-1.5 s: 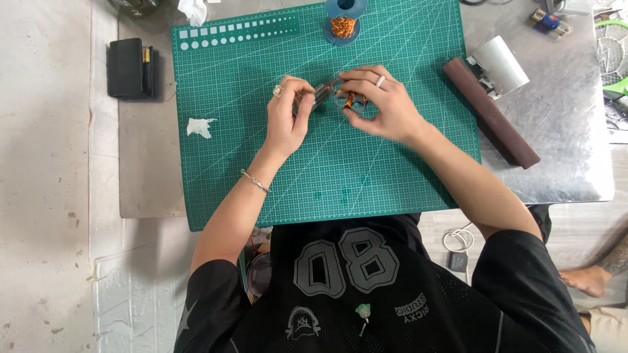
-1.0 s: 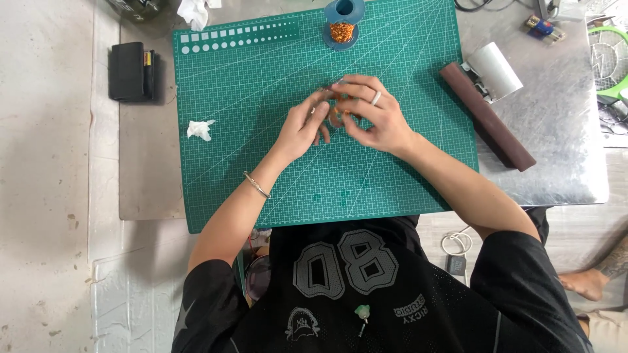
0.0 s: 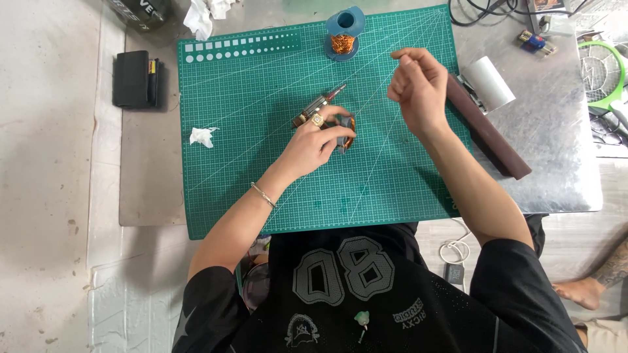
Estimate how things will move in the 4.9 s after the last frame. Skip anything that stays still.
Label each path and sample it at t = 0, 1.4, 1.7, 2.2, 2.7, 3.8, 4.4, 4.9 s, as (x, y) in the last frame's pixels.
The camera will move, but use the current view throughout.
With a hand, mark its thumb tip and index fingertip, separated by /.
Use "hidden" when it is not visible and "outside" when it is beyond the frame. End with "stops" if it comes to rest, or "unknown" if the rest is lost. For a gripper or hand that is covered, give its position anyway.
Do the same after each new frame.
grey ringed motor core with copper windings: (344, 133) (285, 86) (274, 85) (293, 99) (312, 106) (329, 130) (301, 133) (310, 146)
left hand: (336, 134)/(353, 138) (290, 92)/(264, 64) (286, 90)/(274, 70) (297, 101)/(301, 80) (315, 107)/(321, 93) (341, 140)/(336, 117) (307, 109)/(313, 105) (325, 129)/(327, 136)
right hand: (403, 57)/(394, 59) (410, 49)/(401, 55) (422, 46)/(416, 47) (436, 42)/(464, 1) (327, 137)/(324, 123) (355, 108)/(356, 111) (369, 96)/(368, 97) (373, 86)/(378, 86)

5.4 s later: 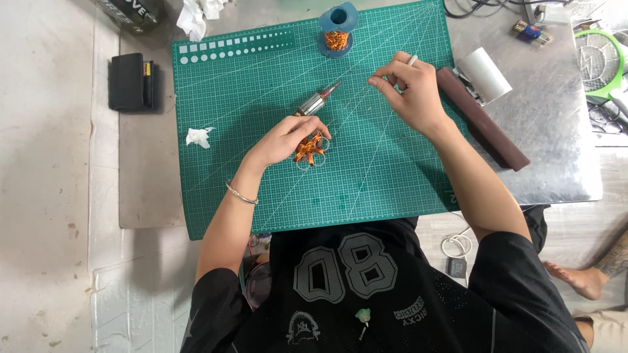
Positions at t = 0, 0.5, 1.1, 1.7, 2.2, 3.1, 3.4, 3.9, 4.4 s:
left hand: (318, 120)/(329, 141) (324, 133)/(328, 139) (328, 135)/(332, 134) (329, 138)/(338, 136) (329, 150)/(340, 137) (330, 144)/(340, 128) (328, 145)/(340, 131) stops
right hand: (370, 80)/(375, 80) (361, 83)/(364, 73) (333, 140)/(333, 137) (338, 151)/(336, 149) (339, 147)/(339, 145) (349, 122)/(352, 121) (362, 106)/(363, 105) (382, 83)/(390, 80) (414, 60)/(423, 58)

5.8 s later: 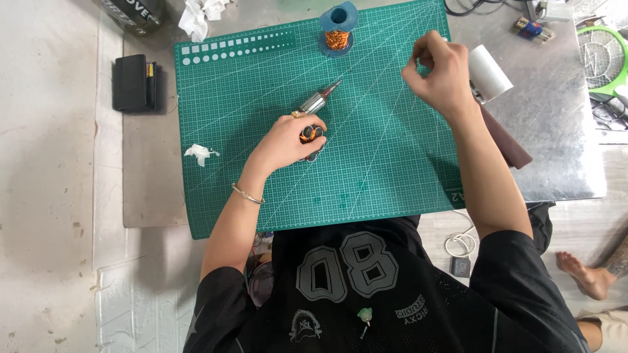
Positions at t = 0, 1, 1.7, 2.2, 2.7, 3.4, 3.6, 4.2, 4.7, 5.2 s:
left hand: (324, 141)/(324, 134) (338, 125)/(343, 119) (335, 132)/(336, 131) (335, 130)/(339, 127) stops
right hand: (412, 62)/(419, 58) (343, 128)/(345, 125) (342, 134)/(341, 130) (343, 128)/(345, 125) (343, 130)/(346, 127) (347, 126)/(347, 124) (344, 132)/(344, 130) (346, 127)/(347, 124) (346, 129)/(345, 126) (345, 132)/(344, 130)

